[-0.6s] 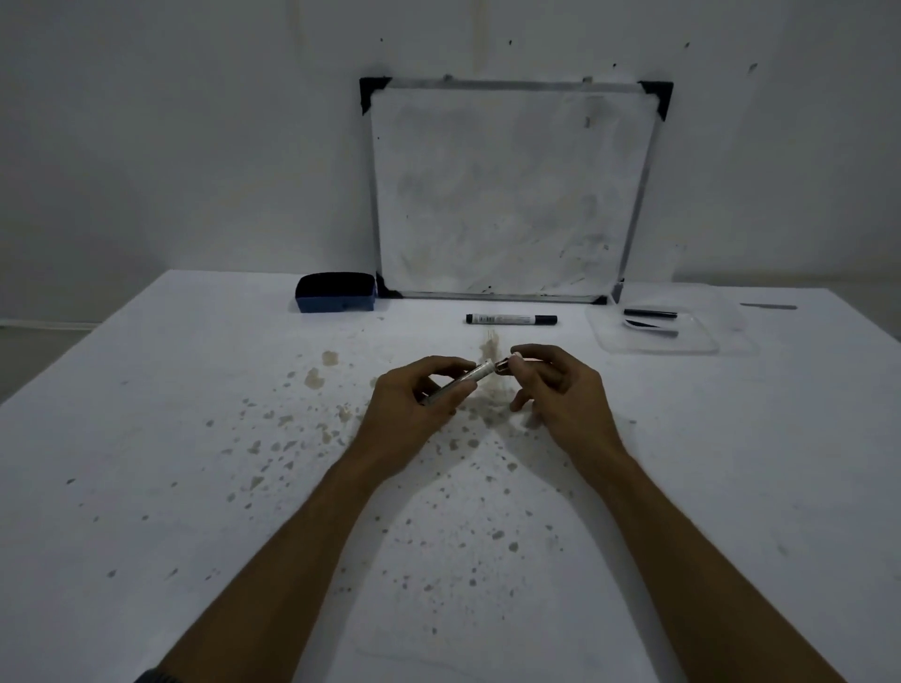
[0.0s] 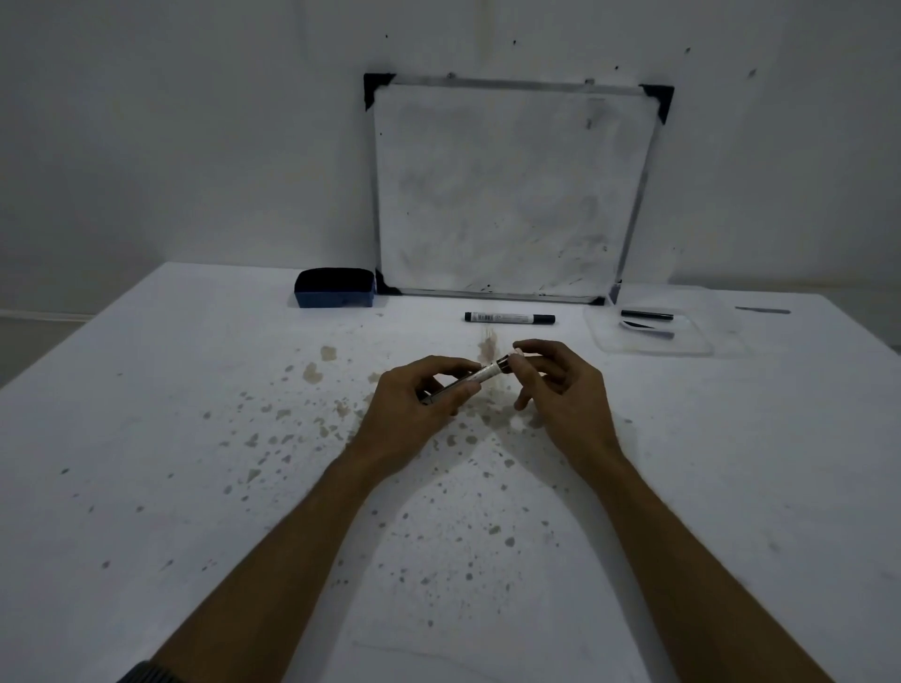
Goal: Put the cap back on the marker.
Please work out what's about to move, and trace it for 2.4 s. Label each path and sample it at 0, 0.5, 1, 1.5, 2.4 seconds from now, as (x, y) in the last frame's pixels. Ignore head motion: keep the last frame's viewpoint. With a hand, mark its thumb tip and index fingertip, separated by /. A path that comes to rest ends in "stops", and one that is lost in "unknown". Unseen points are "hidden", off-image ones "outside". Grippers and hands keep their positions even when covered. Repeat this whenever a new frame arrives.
white marker with black end: (472, 379) (469, 386) (465, 388) (455, 379) (509, 329)
left hand: (477, 379)/(480, 359) (470, 383)/(477, 370) (468, 379)/(477, 371) (455, 345)/(471, 339) (458, 391)/(430, 362)
right hand: (515, 357)/(516, 347) (510, 367)/(505, 362) (502, 373)/(496, 364) (487, 368)/(507, 339) (516, 334)/(519, 323)

